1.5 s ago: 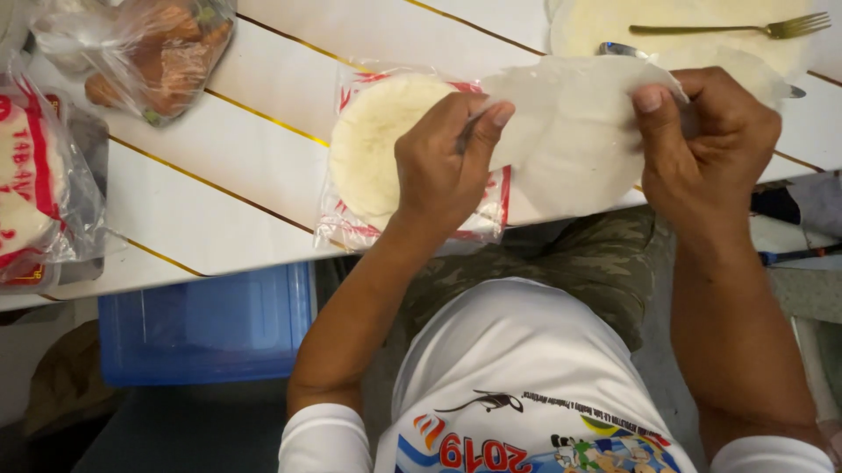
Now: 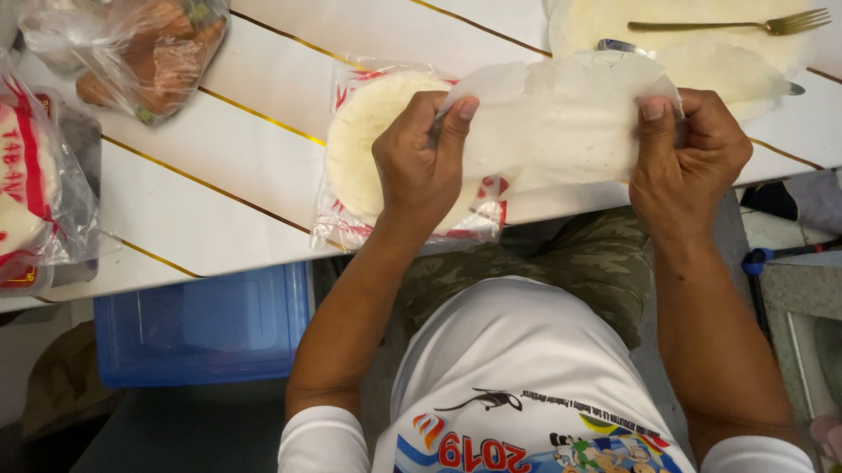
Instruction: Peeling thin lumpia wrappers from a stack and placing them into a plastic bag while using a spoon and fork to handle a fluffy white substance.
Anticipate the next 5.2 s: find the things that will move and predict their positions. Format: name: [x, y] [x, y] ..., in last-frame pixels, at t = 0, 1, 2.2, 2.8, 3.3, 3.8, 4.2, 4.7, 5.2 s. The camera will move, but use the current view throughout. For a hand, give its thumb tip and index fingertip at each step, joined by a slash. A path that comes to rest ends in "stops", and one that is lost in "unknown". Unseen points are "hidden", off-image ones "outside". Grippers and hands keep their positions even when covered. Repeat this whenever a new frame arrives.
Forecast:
thin translucent lumpia wrapper: [520, 125] [521, 121] [486, 160] [475, 165] [469, 162] [460, 158] [448, 150] [445, 106] [458, 8]
thin translucent lumpia wrapper: [605, 118] [613, 123] [595, 153] [593, 157] [608, 154] [611, 155] [644, 142] [721, 181] [798, 220]
left hand: [466, 103]/[461, 122] [452, 120]/[456, 108] [448, 122]/[455, 106] [442, 119]/[451, 107] [448, 113]/[452, 105] [443, 106]/[447, 101] [428, 94]/[433, 91] [448, 86]/[450, 82] [468, 58]/[463, 71]
right hand: [653, 95]/[645, 111] [667, 119]/[669, 117] [649, 119]/[652, 114] [651, 123]/[649, 125] [660, 126]/[660, 128] [664, 122]/[666, 125] [716, 107]/[729, 110] unknown

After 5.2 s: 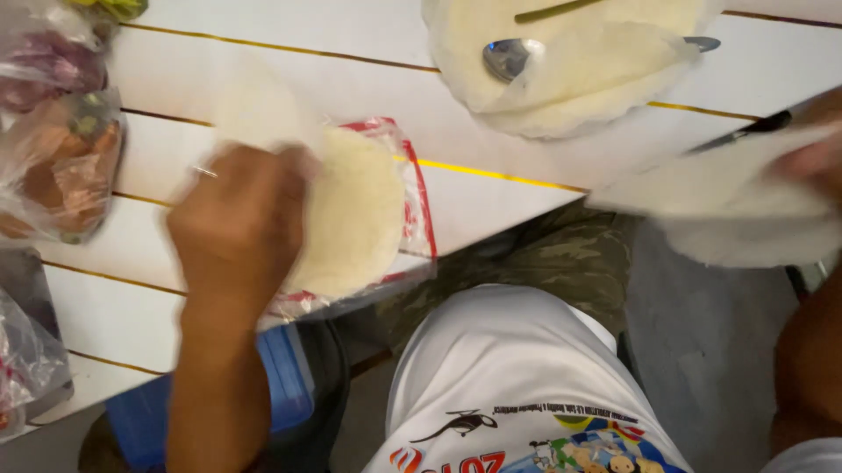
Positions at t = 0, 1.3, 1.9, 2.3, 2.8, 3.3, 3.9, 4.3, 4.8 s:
thin translucent lumpia wrapper: [267, 118] outside outside outside outside outside outside outside [521, 27]
creased translucent lumpia wrapper: [605, 66] [600, 64] [604, 92] [591, 98] [559, 107] [576, 98] stops
left hand: [297, 160]/[299, 172] outside unknown
right hand: [741, 168]/[747, 168] [623, 55]/outside [626, 125]/[633, 90] [579, 54]/[557, 36] [548, 90]/[577, 72] [591, 100]/[593, 81] [594, 107]/[600, 61] [582, 119]/[587, 82] [591, 96]/[594, 65]

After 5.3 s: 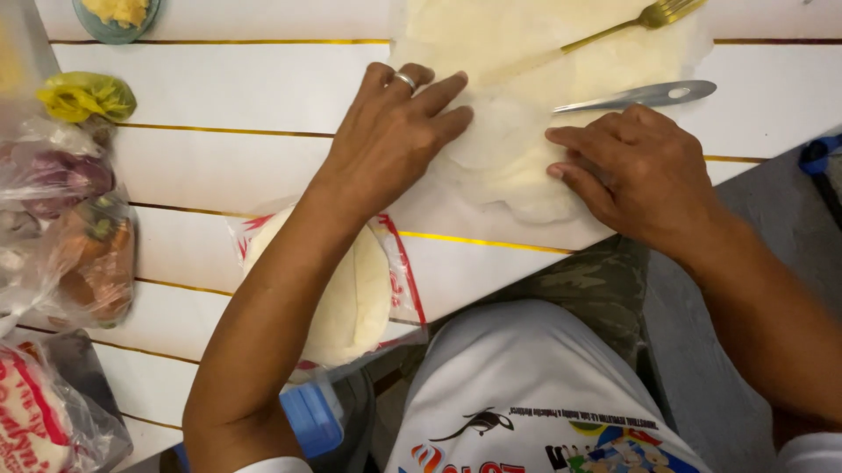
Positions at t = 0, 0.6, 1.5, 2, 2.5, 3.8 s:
silver spoon: [579, 106] [579, 106] [579, 106] [561, 107] [592, 114] [565, 106]
left hand: [446, 116]/[449, 120] [376, 151]/[419, 67] [374, 107]/[391, 71] [388, 78]/[398, 59] [400, 68]/[396, 43] [392, 58]/[389, 17]
right hand: [553, 161]/[554, 133] [550, 146]/[551, 104] [543, 131]/[545, 93] [577, 107]/[566, 96] [628, 114]/[605, 104] [587, 111]/[571, 99]

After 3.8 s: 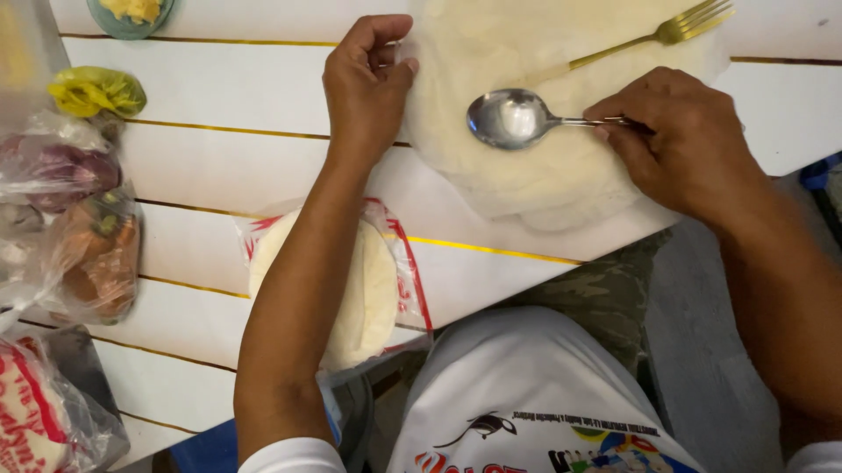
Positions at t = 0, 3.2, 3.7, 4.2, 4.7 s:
gold fork: [621, 46] [454, 121] [393, 292] [391, 290] [346, 266]
thin translucent lumpia wrapper: [324, 288] [324, 288] [324, 288] [311, 290] [350, 278]
left hand: [410, 67]/[409, 27] [334, 299]/[299, 272] [347, 302]/[311, 277] [356, 320]/[350, 318] [378, 353]/[362, 338]
right hand: [603, 125]/[587, 113] [524, 157]/[520, 138] [408, 297]/[396, 278] [380, 302]/[372, 276] [363, 287]/[350, 272]

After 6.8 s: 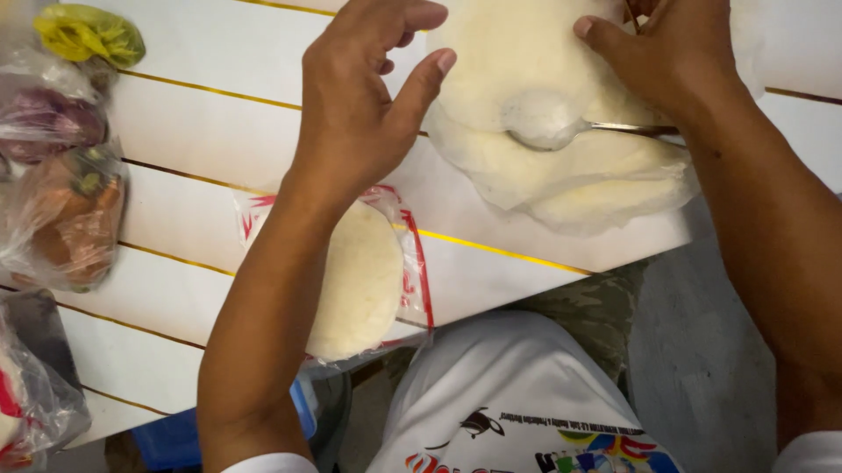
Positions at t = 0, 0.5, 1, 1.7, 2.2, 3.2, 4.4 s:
silver spoon: [616, 127] [616, 127] [616, 127] [616, 127] [628, 126] [632, 107] [636, 147]
gold fork: [633, 16] [626, 5] [602, 26] [571, 55] stops
left hand: [441, 54]/[438, 22] [462, 124]/[458, 89] [527, 193]/[527, 150] [382, 235]/[368, 196] [406, 243]/[394, 207] [385, 295]/[371, 261] [488, 278]/[481, 238]

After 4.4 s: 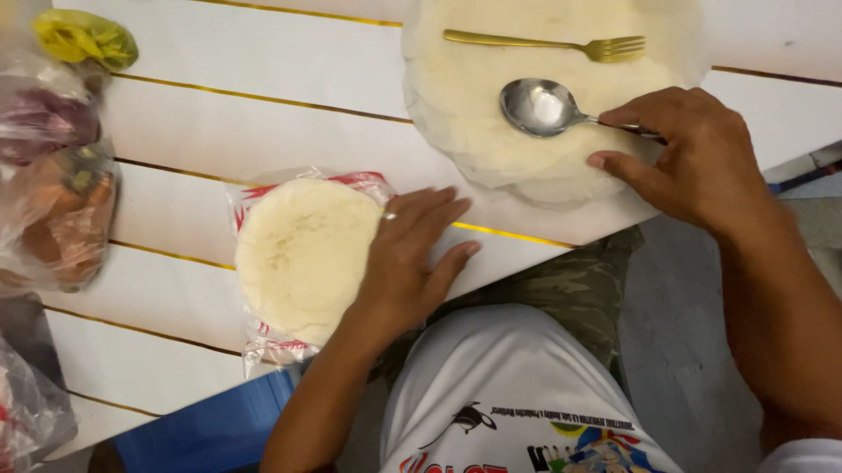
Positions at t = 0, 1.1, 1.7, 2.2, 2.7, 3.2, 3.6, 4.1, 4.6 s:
silver spoon: [605, 122] [622, 88] [669, 99] [569, 92] [548, 90] [564, 103] [563, 117] [566, 122] [553, 120]
creased translucent lumpia wrapper: [572, 173] [569, 182] [555, 189] [551, 188] [551, 188] [551, 188] [551, 188] hidden hidden
left hand: [473, 242]/[465, 203] [567, 166]/[574, 153] [590, 227]/[591, 178] [543, 74]/[550, 77] [566, 38]/[539, 64] [598, 82]/[605, 96] [588, 116]/[599, 116] [592, 139]/[613, 127] [274, 293]/[238, 262]
right hand: [599, 159]/[606, 122] [617, 70]/[596, 61] [659, 80]/[652, 103] [576, 87]/[573, 112] [575, 136]/[574, 131] [645, 166]/[652, 137] [707, 129]/[727, 108] [678, 148]/[701, 122] [572, 246]/[582, 232]

